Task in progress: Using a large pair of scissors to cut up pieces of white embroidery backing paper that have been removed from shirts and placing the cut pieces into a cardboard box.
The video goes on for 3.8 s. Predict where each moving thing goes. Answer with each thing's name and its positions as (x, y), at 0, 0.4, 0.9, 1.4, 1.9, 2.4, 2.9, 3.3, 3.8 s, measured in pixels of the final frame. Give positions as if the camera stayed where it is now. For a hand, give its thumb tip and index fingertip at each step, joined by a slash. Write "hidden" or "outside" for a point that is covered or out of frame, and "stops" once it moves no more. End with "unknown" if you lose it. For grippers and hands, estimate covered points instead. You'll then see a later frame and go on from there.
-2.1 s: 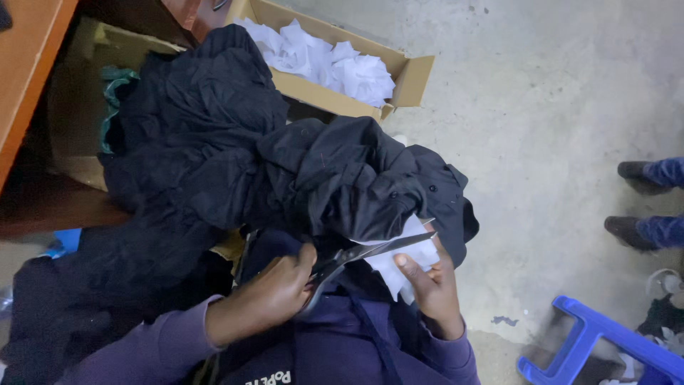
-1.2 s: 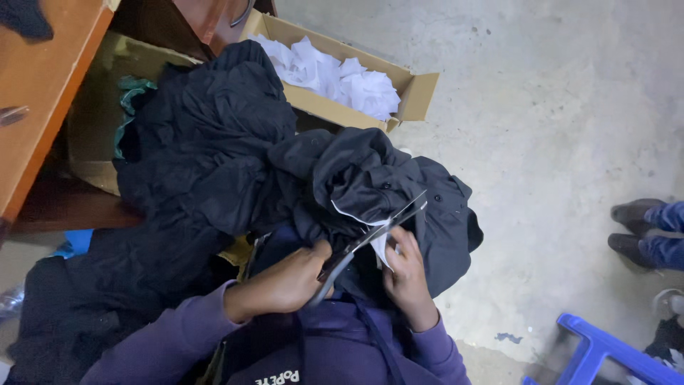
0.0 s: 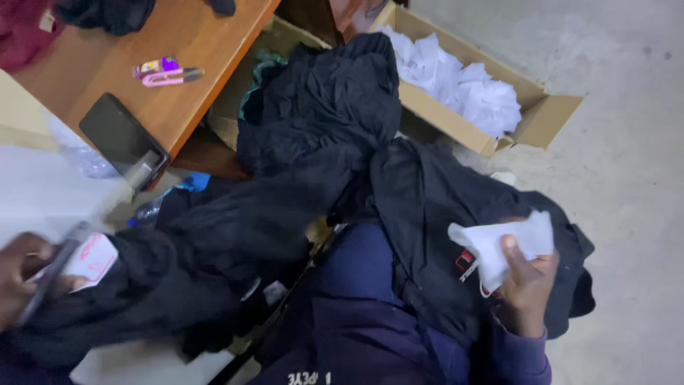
large black-handled scissors: (80, 235) (326, 187) (392, 186) (397, 191) (462, 251) (464, 261) (453, 235) (408, 158) (440, 203)
black embroidered shirt: (192, 257) (225, 221) stops
black embroidered shirt: (460, 241) (460, 241) (460, 241) (460, 241) (477, 238) (458, 239) (453, 231) (457, 230) (464, 207)
white backing paper: (500, 244) (498, 188) (493, 92) (491, 97) stops
white backing paper: hidden hidden hidden hidden hidden (460, 325) (456, 319) (442, 276) (503, 238)
left hand: (88, 285)/(61, 260) (331, 224)/(319, 214) (404, 226)/(405, 224) (396, 236)/(395, 225) (457, 315)/(454, 283) (445, 337)/(469, 318) (436, 309)/(479, 300) (415, 211)/(408, 195) (444, 260)/(436, 237)
right hand: (508, 242)/(509, 234) (471, 157)/(473, 163) (501, 72)/(506, 62) (540, 175)/(552, 191) (483, 315)/(477, 302) (469, 269)/(470, 247) (411, 286)/(388, 265) (449, 307)/(448, 296) (561, 245)/(548, 246)

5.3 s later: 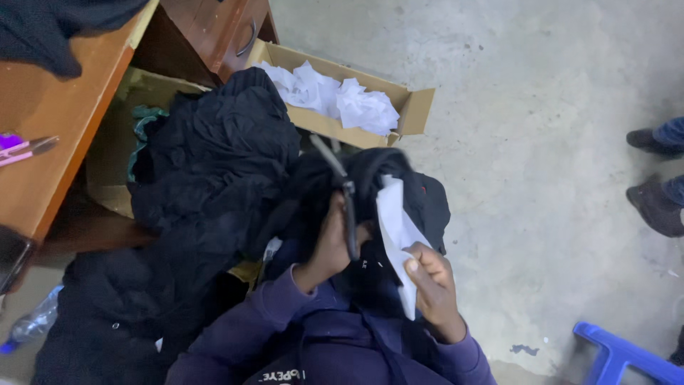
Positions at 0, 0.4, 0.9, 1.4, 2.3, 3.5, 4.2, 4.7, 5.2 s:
large black-handled scissors: (347, 187) (346, 184) (358, 290) (354, 292) (359, 271) (369, 267) (358, 261) (337, 283) (336, 299)
black embroidered shirt: (369, 209) (365, 214) (363, 198) (356, 198) (354, 195) (347, 192) (356, 194) (360, 200) (365, 202)
white backing paper: (399, 241) (408, 228) (434, 192) (426, 190) (413, 194) (406, 202) (402, 228) (404, 256) (431, 239)
left hand: (368, 232)/(355, 205) (360, 226)/(352, 212) (336, 339)/(335, 326) (332, 342)/(325, 331) (351, 321)/(339, 303) (364, 314)/(350, 286) (348, 297)/(334, 284) (301, 308)/(309, 294) (300, 337)/(302, 305)
right hand: (411, 263)/(406, 276) (410, 241)/(406, 259) (449, 194)/(435, 201) (438, 194)/(430, 200) (417, 221)/(410, 219) (406, 236)/(400, 233) (405, 239)/(398, 250) (418, 251)/(406, 248) (445, 230)/(446, 234)

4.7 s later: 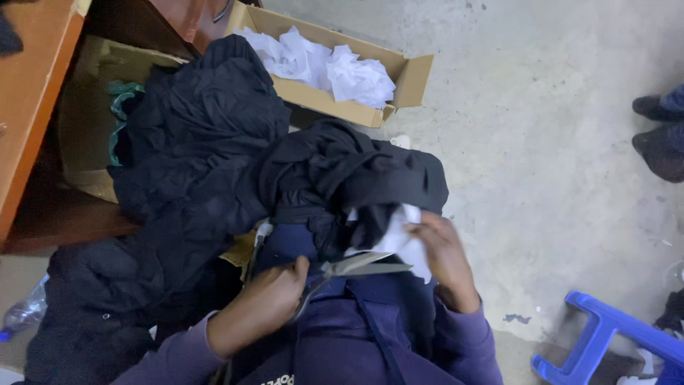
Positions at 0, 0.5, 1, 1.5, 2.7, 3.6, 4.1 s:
large black-handled scissors: (331, 269) (330, 286) (379, 155) (312, 162) (376, 242) (370, 231) (336, 245)
black embroidered shirt: (353, 182) (358, 184) (369, 187) (360, 182) (348, 175) (347, 176) (352, 179)
white backing paper: (401, 241) (429, 222) (403, 219) (424, 186) (433, 187) (410, 206) (413, 223)
left hand: (294, 296)/(302, 281) (293, 326)/(294, 293) (387, 180)/(372, 163) (337, 216)/(315, 199) (363, 288)/(353, 270) (358, 280)/(344, 262) (293, 275)/(301, 261)
right hand: (416, 235)/(403, 232) (444, 212)/(445, 217) (402, 218)/(399, 230) (437, 190)/(411, 186) (436, 205)/(429, 191) (409, 223)/(402, 238) (416, 210)/(422, 237)

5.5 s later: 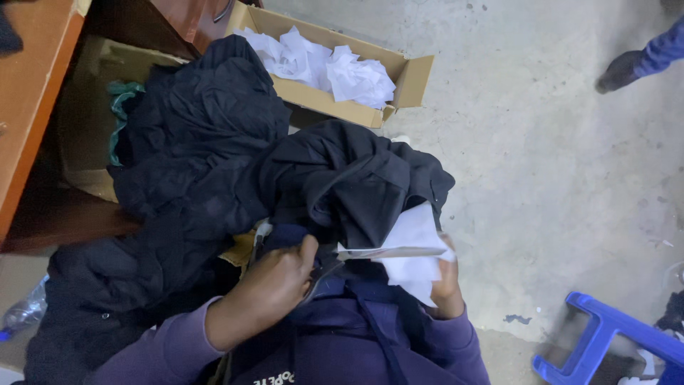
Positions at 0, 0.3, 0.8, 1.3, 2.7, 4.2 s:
large black-handled scissors: (342, 255) (334, 265) (333, 276) (328, 278) (295, 218) (301, 187)
black embroidered shirt: (353, 182) (354, 182) (352, 185) (354, 188) (361, 190) (132, 290)
white backing paper: (414, 251) (415, 258) (403, 262) (394, 269) (337, 272) (362, 84)
left hand: (303, 284)/(309, 271) (288, 291)/(294, 279) (291, 319)/(292, 299) (290, 323)/(283, 303) (304, 256)/(287, 242) (307, 226)/(303, 221)
right hand: (443, 235)/(404, 222) (416, 244)/(425, 255) (402, 266)/(399, 262) (386, 279)/(388, 241) (335, 277)/(333, 269) (380, 64)/(382, 63)

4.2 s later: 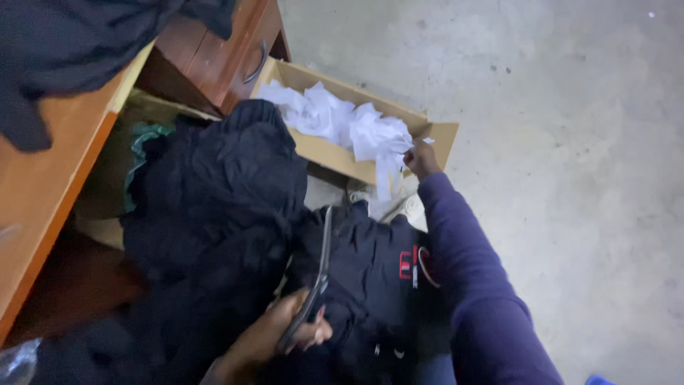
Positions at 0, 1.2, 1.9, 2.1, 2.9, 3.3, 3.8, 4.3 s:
large black-handled scissors: (321, 283) (366, 309) (335, 316) (286, 241) (340, 266) (300, 278) (337, 289) (391, 285)
black embroidered shirt: (369, 273) (404, 337) (389, 354) (379, 341) (381, 319) (388, 302) (379, 312) (366, 280)
white backing paper: (387, 150) (404, 171) stops
white backing paper: hidden hidden (364, 368) (357, 313) (402, 299) (377, 316) (426, 280) (446, 281)
left hand: (325, 334)/(321, 323) (381, 378)/(363, 337) outside/(347, 334) (312, 293)/(292, 271) (350, 307)/(334, 289) (330, 332)/(317, 312) (355, 356)/(344, 327) (399, 341)/(383, 322)
right hand: (409, 137)/(410, 136) outside/(366, 363) (348, 309)/(343, 289) (394, 351)/(404, 352) (447, 332)/(444, 318) outside (421, 336)/(434, 302) (457, 300)/(456, 308)

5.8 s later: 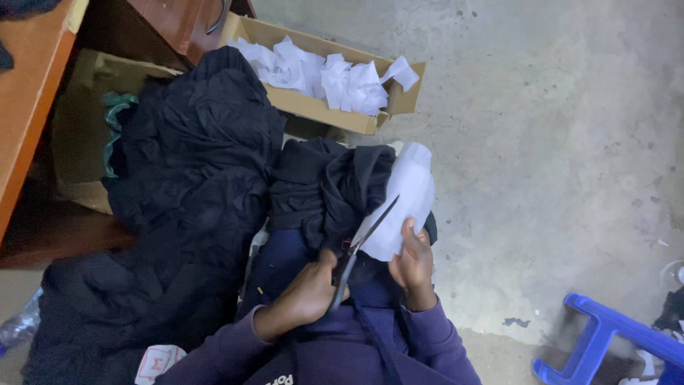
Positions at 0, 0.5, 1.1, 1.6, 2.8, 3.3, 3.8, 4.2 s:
large black-handled scissors: (354, 249) (359, 241) (352, 242) (359, 242) (337, 267) (345, 261) (357, 257) (354, 254)
black embroidered shirt: (337, 198) (337, 192) (341, 189) (341, 192) (357, 196) (352, 195) stops
white backing paper: (401, 203) (397, 215) (396, 217) (398, 223) (424, 233) (408, 237) (398, 244) (392, 261)
left hand: (345, 297)/(334, 279) (354, 282)/(340, 267) (334, 282)/(326, 266) (344, 291)/(333, 271) (315, 303)/(307, 289) (329, 301)/(317, 282) (335, 301)/(326, 280) (333, 292)/(322, 276)
right hand: (413, 225)/(396, 210) (403, 239)/(388, 225) (399, 222)/(397, 215) (392, 235)/(396, 250) (418, 226)/(417, 213) (400, 240)/(397, 234) (389, 252)/(391, 261) (391, 248)/(389, 245)

